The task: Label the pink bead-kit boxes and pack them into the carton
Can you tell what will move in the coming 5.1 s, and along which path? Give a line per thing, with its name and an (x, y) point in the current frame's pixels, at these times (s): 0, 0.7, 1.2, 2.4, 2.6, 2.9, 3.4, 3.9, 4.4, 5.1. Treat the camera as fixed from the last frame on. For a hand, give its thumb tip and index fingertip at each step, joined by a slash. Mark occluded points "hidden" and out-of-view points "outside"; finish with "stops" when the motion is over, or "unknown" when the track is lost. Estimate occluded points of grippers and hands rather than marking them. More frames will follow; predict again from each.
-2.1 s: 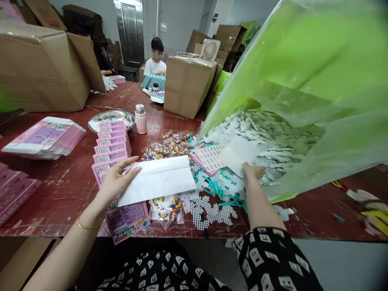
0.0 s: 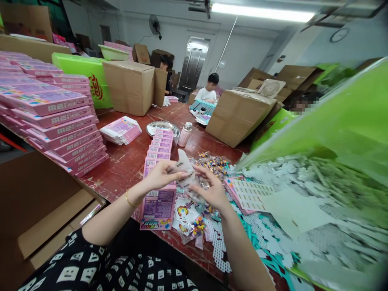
white label strip: (188, 172) (176, 174) (154, 172) (155, 175) (153, 174) (141, 181) (143, 207) stops
left hand: (187, 174)/(184, 175) (161, 157)/(154, 152) (170, 174)/(168, 168) (169, 177)/(163, 171) (172, 178)/(167, 172) (160, 192)/(158, 186) (155, 215)/(158, 201) (155, 214)/(157, 198) stops
right hand: (189, 185)/(193, 169) (198, 186)/(199, 189) (190, 186)/(188, 188) (186, 184)/(198, 170) (181, 184)/(201, 166) (179, 179)/(194, 160) unknown

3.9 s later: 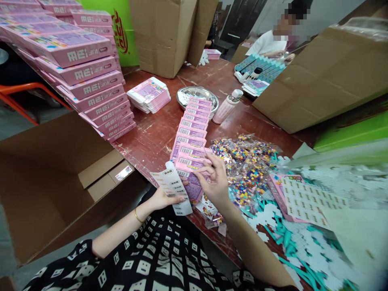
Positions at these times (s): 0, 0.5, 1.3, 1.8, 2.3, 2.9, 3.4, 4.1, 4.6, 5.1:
white label strip: (173, 188) (173, 188) (173, 187) (168, 176) (169, 175) (168, 174) (167, 173) (166, 174) (164, 166) (166, 166)
left hand: (185, 201)/(187, 183) (184, 199)/(186, 183) (184, 199)/(186, 182) (181, 184)/(183, 179) (182, 182)/(183, 179) (180, 179)/(181, 177) (175, 168)/(172, 164) (170, 163)/(166, 158) (168, 156)/(165, 154) (170, 156)/(168, 154)
right hand: (197, 171)/(206, 153) (200, 170)/(210, 150) (201, 163)/(211, 146) (197, 159)/(202, 143) (199, 149)/(201, 151) (198, 143)/(203, 133) (191, 178)/(189, 180) (200, 149)/(211, 138) (194, 132)/(195, 125) (197, 122)/(198, 120)

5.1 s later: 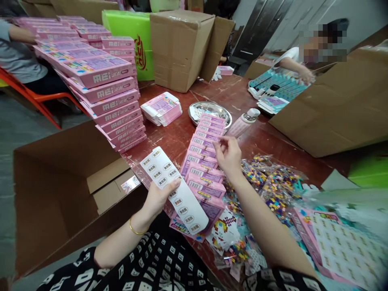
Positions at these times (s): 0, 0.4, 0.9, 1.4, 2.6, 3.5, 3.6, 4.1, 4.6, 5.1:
white label strip: (174, 190) (179, 203) (178, 209) (176, 208) (169, 194) (180, 187) (184, 191) (188, 212) (198, 224) (189, 239)
left hand: (179, 180)/(177, 176) (180, 185)/(178, 182) (181, 194)/(180, 193) (177, 191)/(178, 188) (165, 162)/(164, 165) (179, 182)/(178, 170) (180, 186)/(179, 179) (179, 190)/(179, 191) (179, 189)/(177, 197) (177, 183)/(164, 191)
right hand: (210, 144)/(211, 141) (189, 196)/(190, 200) (191, 202)/(188, 207) (189, 199)/(196, 188) (212, 127)/(216, 130) (184, 188)/(188, 196) (187, 190)/(188, 193) (193, 198)/(190, 205) (207, 198)/(207, 203) (212, 162)/(234, 140)

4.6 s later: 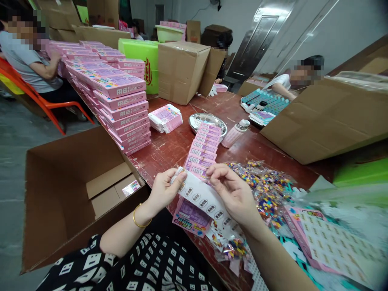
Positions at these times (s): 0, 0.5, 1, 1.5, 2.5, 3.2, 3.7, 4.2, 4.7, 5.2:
white label strip: (203, 199) (195, 211) (173, 172) (171, 170) (174, 160) (173, 165) (165, 159) (169, 147) (189, 129) (191, 131)
row of pink bead-kit boxes: (202, 159) (202, 159) (202, 159) (202, 159) (202, 159) (202, 159) (202, 159) (202, 159) (203, 163) (201, 186)
left hand: (187, 174)/(185, 184) (186, 169)/(174, 179) (163, 138)/(158, 149) (161, 140)/(157, 149) (182, 161)/(178, 152) (198, 176)/(191, 169) (183, 164)/(178, 160) (175, 145)/(179, 146) (195, 132)/(197, 134) unknown
right hand: (209, 178)/(209, 180) (212, 150)/(227, 135) (212, 130)/(217, 123) (212, 126)/(215, 127) (196, 165)/(193, 172) (210, 184)/(209, 179) (226, 141)/(228, 138) (213, 123)/(214, 123) (228, 153)/(228, 142) (205, 238)/(230, 218)

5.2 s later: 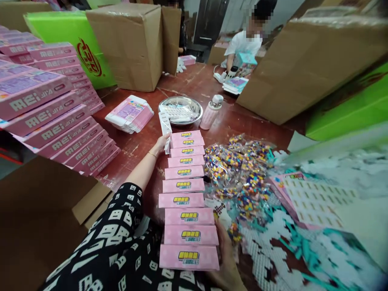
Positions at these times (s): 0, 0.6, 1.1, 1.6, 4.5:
white label strip: (160, 126) (161, 131) (158, 137) (157, 139) hidden
row of pink bead-kit boxes: (184, 186) (176, 185) (179, 194) (179, 197) (184, 163)
right hand: (196, 252)/(218, 219) (197, 256)/(214, 218) (186, 272)/(208, 231) (174, 198)/(190, 157) (188, 213)/(199, 190)

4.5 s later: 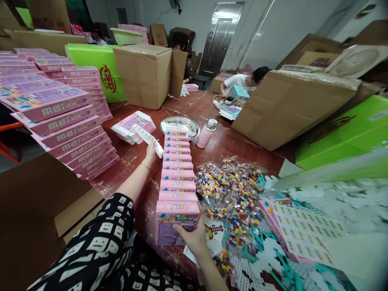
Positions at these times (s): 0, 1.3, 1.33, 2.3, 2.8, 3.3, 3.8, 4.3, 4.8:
white label strip: hidden (156, 218) (156, 218) (160, 254) (160, 243) (160, 239) (153, 224) (151, 230) (153, 224)
right hand: (176, 226)/(189, 205) (185, 234)/(184, 226) (187, 233)/(185, 226) (185, 213)/(186, 191) (177, 202)/(176, 190) (177, 192)/(179, 183) (173, 230)/(172, 239) (170, 226)/(170, 212) (178, 201)/(183, 186)

